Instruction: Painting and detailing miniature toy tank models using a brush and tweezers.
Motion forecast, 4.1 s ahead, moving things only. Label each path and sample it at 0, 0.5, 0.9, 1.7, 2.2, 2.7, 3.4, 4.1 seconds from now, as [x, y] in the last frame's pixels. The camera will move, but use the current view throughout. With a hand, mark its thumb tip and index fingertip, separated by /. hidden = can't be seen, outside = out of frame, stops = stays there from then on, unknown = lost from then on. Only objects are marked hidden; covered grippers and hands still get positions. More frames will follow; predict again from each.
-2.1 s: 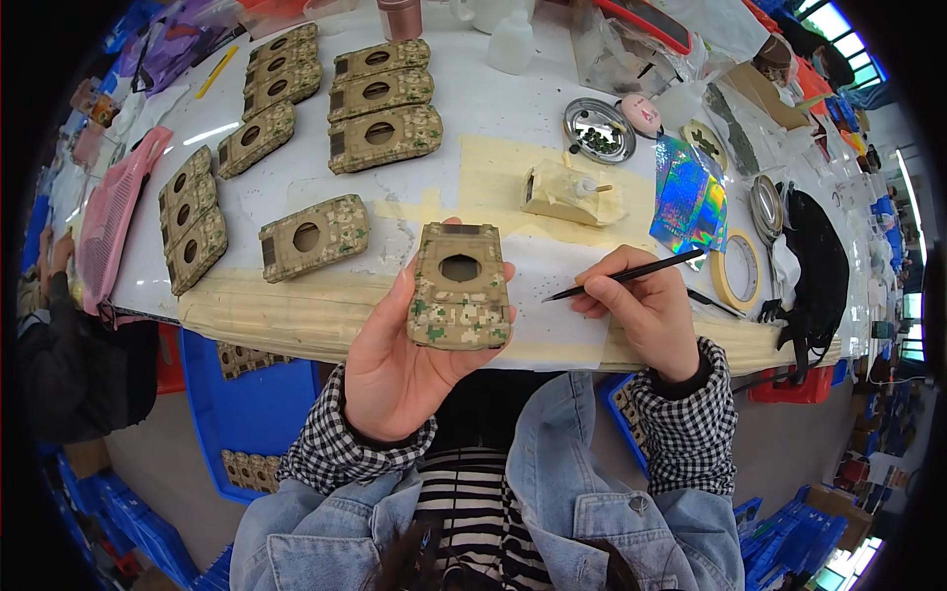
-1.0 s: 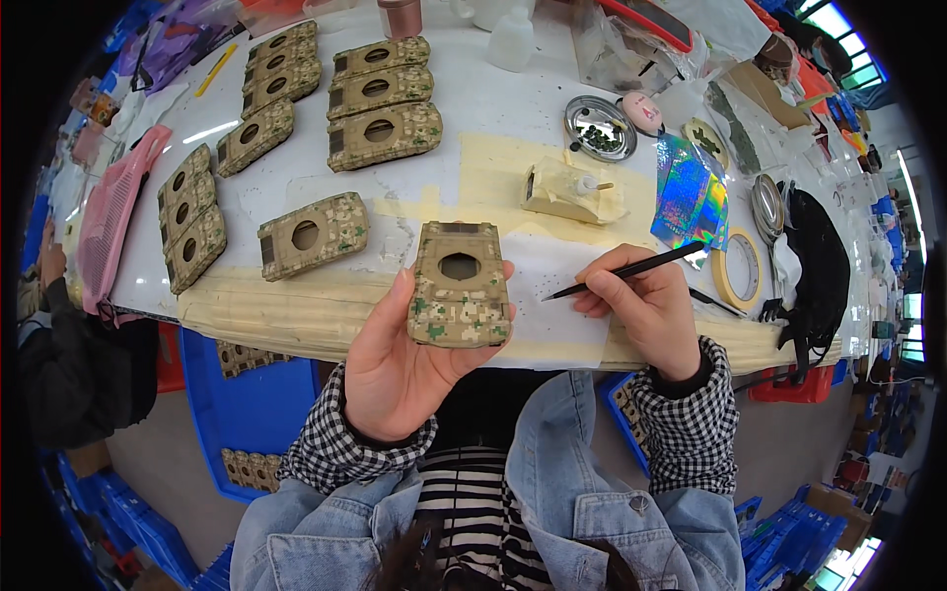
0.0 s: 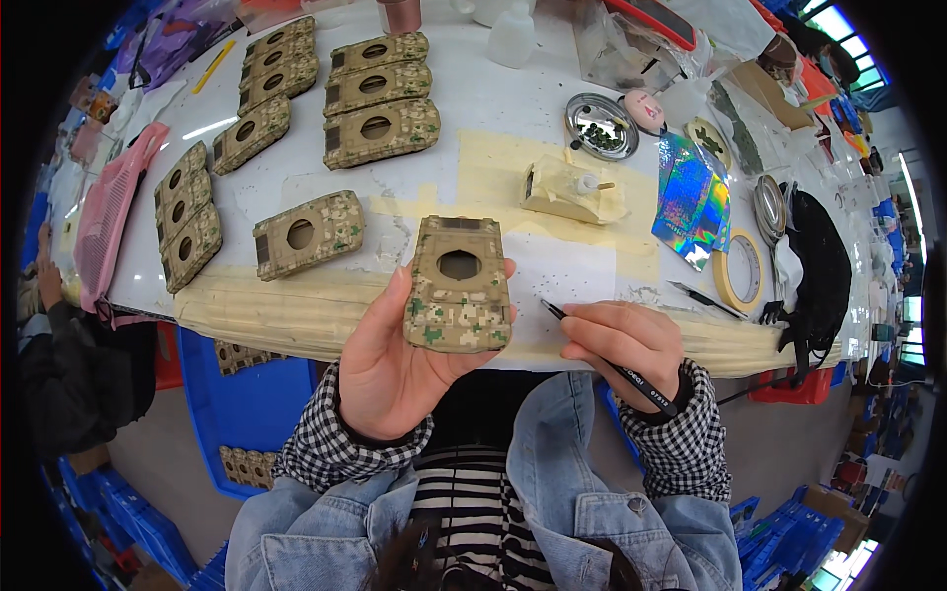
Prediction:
camouflage toy tank hull: hidden hidden hidden [457, 285] [463, 294] [466, 335] [466, 364] [457, 357]
black tweezers: [611, 358] [612, 358] [612, 357] [623, 339] [647, 318] [634, 368] [657, 359] [677, 314]
right hand: [564, 354]/[567, 324] [566, 354]/[570, 325] [565, 354]/[569, 325] [575, 338]/[580, 314] [597, 323]/[598, 304] [577, 366]/[593, 326] [588, 362]/[603, 315] [646, 304]/[623, 278]

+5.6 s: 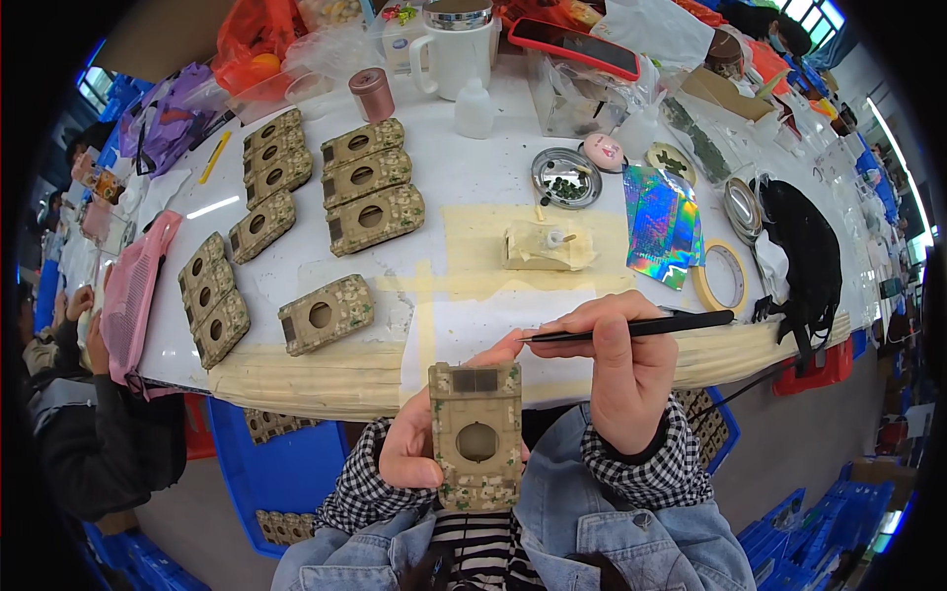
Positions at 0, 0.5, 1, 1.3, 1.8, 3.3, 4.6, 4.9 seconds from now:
camouflage toy tank hull: [476, 437] [477, 437] [480, 437] [470, 423] [467, 364] [467, 368] hidden [468, 365]
black tweezers: [627, 328] [624, 325] [626, 322] [637, 320] [635, 395] [615, 375] [614, 366] [614, 363]
left hand: [435, 473]/[503, 350] [436, 474]/[501, 348] [439, 474]/[503, 347] [421, 448]/[490, 331] [402, 342]/[473, 309] [404, 348]/[469, 313] unknown
right hand: [607, 318]/[575, 323] [606, 315]/[575, 320] [604, 311]/[574, 319] [622, 314]/[588, 317] [550, 434]/[546, 402] [527, 410]/[520, 383] [529, 398]/[522, 378] [531, 396]/[524, 375]

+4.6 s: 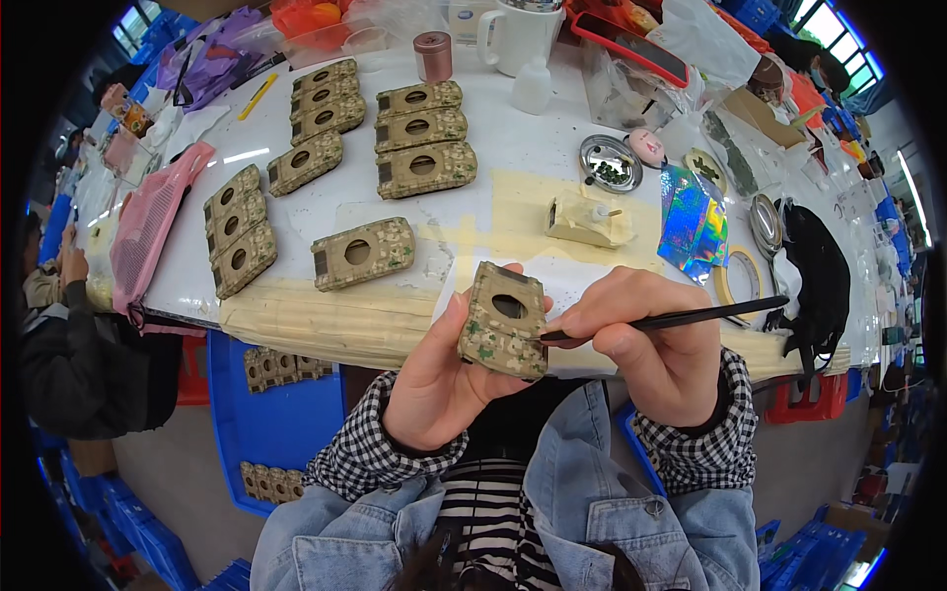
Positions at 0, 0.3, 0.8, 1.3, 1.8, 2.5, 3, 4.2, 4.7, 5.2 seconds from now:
camouflage toy tank hull: hidden [504, 319] [502, 309] [499, 309] [498, 310] [497, 312] [493, 314] [512, 325] [512, 325] [438, 293]
black tweezers: [661, 321] [661, 318] [621, 420] [615, 421] [612, 421] [659, 367] [655, 243] [628, 318] [632, 309] [655, 240]
small wooden applicator stick: [614, 213] [614, 213] [614, 213] [614, 213] [614, 213] [614, 213] [620, 212] [569, 315] [573, 308] [615, 206]
right hand: [578, 344]/[572, 324] [580, 342]/[574, 322] [549, 424]/[570, 372] [542, 425]/[560, 373] [538, 421]/[559, 371] [609, 387]/[609, 326] [625, 222]/[634, 207] [570, 311]/[574, 297] [584, 298]/[584, 288] [628, 207]/[639, 198]

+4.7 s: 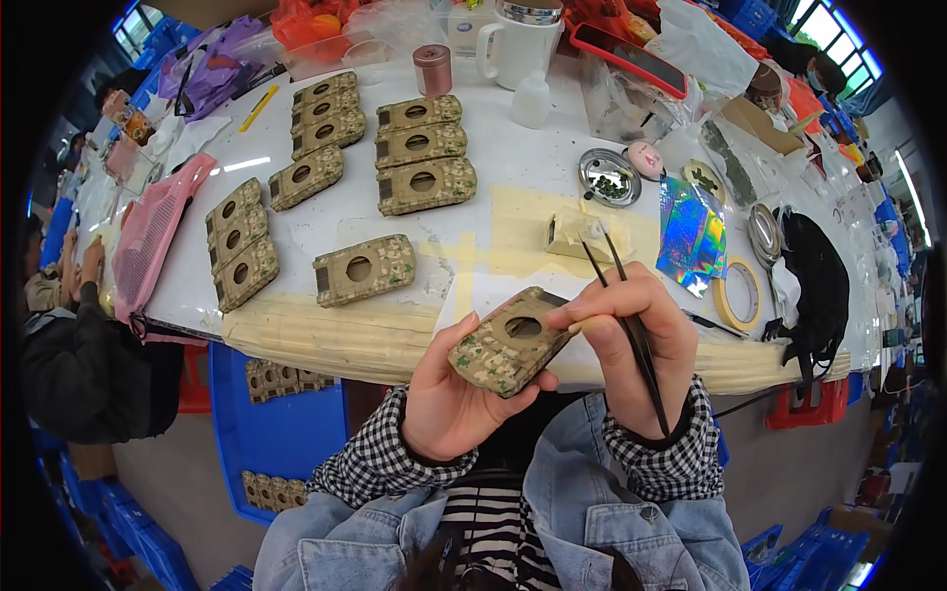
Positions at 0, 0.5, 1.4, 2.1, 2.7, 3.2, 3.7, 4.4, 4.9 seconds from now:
camouflage toy tank hull: [513, 341] [441, 310] [425, 302] [428, 304] [428, 305] [428, 306] hidden hidden [447, 306]
black tweezers: [632, 328] [655, 256] [600, 304] [595, 302] [597, 301] [598, 298] [595, 299] [596, 297] [641, 288]
small wooden applicator stick: [574, 328] [616, 223] [610, 231] stops
left hand: [459, 312]/[533, 305] [379, 294]/[464, 271] [360, 282]/[452, 248] [368, 282]/[452, 250] unknown
right hand: [585, 318]/[585, 307] [628, 223]/[640, 214] [560, 320]/[556, 312] [557, 311]/[554, 312] [558, 309]/[554, 314] [560, 307]/[557, 308] [557, 309]/[555, 311] [558, 305]/[555, 310] [605, 288]/[601, 288]

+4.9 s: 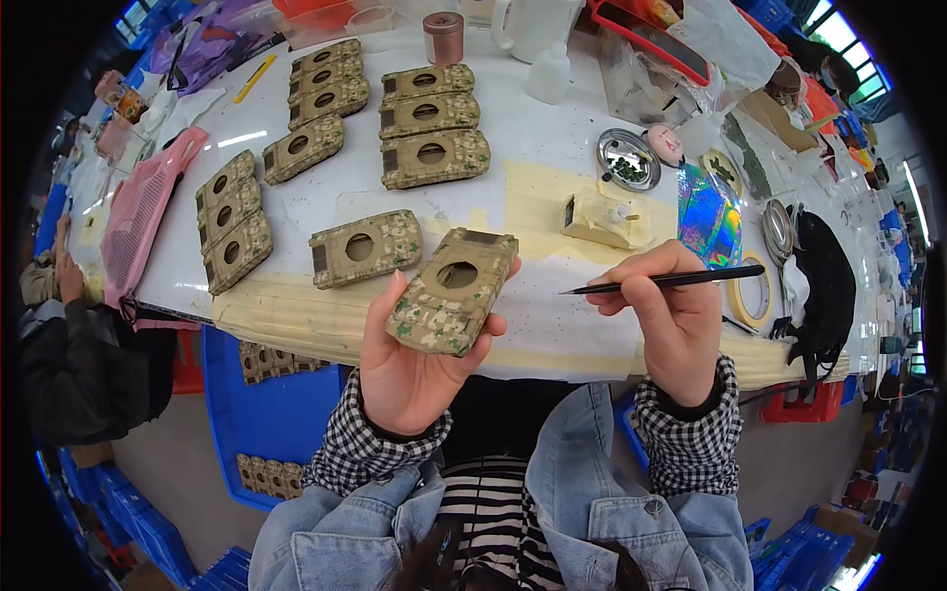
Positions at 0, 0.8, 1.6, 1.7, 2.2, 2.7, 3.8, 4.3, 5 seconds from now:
camouflage toy tank hull: [453, 291] [495, 322] [495, 320] [495, 321] [495, 319] [497, 328] [373, 334] [362, 305] [364, 299]
black tweezers: [663, 281] [645, 313] [640, 310] [639, 308] [640, 306] [660, 377] [699, 351] stops
left hand: [391, 266]/[481, 242] [436, 289]/[519, 286] [429, 287]/[518, 286] [429, 286]/[519, 286] [430, 286]/[519, 285] [442, 323]/[503, 251] [400, 381]/[337, 277] [352, 343]/[315, 275] [357, 346]/[334, 306]
right hand: [626, 278]/[620, 277] [569, 336]/[567, 327] [562, 335]/[564, 323] [561, 335]/[563, 323] [568, 330]/[564, 318] [595, 407]/[593, 376] [679, 374]/[666, 333] [677, 361]/[663, 329] [677, 363]/[662, 334]

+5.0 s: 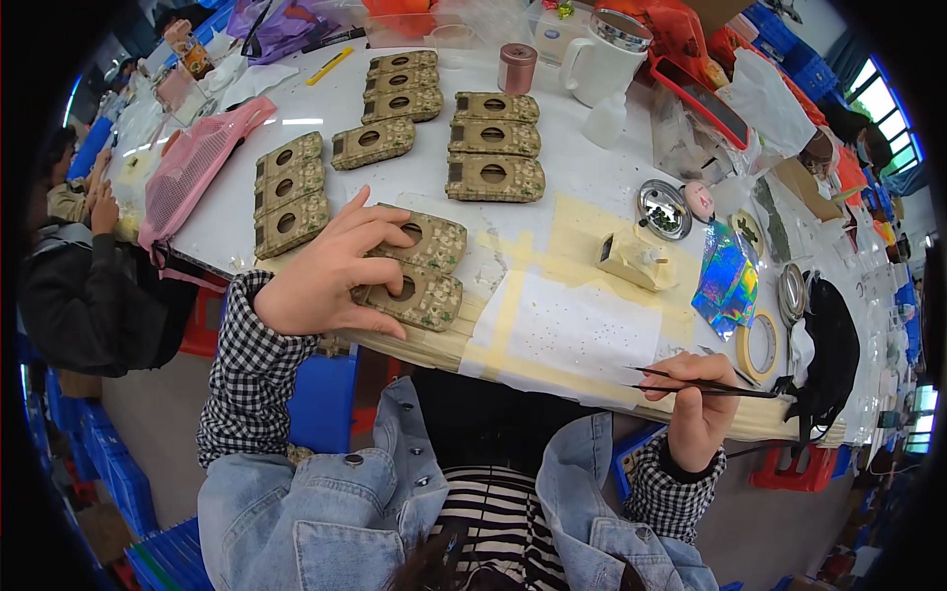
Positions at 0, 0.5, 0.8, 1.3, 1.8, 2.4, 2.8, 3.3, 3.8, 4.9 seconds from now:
camouflage toy tank hull: [410, 293] [355, 339] [227, 358] hidden hidden [249, 348] [264, 352] [263, 358] [336, 379] [349, 376]
black tweezers: [707, 387] [707, 388] [721, 397] [723, 405] [714, 401] [713, 398] [710, 401] [709, 399] [711, 399] [727, 401]
camouflage toy tank hull: [417, 238] [385, 274] [227, 331] [249, 333] [253, 328] [248, 321] [248, 321] [248, 321] [248, 321] hidden
left hand: [393, 334]/[381, 292] [334, 401]/[321, 339] [231, 379]/[217, 378] [256, 332]/[247, 349] [256, 317]/[254, 337] [226, 341]/[243, 347] [241, 342]/[260, 352] [253, 344]/[265, 363] [343, 390]/[331, 389] [294, 283]/[272, 253]
right hand: [684, 394]/[674, 368] [687, 398]/[680, 371] [709, 407]/[700, 380] [714, 412]/[705, 381] [702, 408]/[693, 378] [697, 409]/[692, 380] [698, 410]/[690, 384] [695, 408]/[687, 381] [697, 408]/[689, 381] [729, 391]/[711, 380]

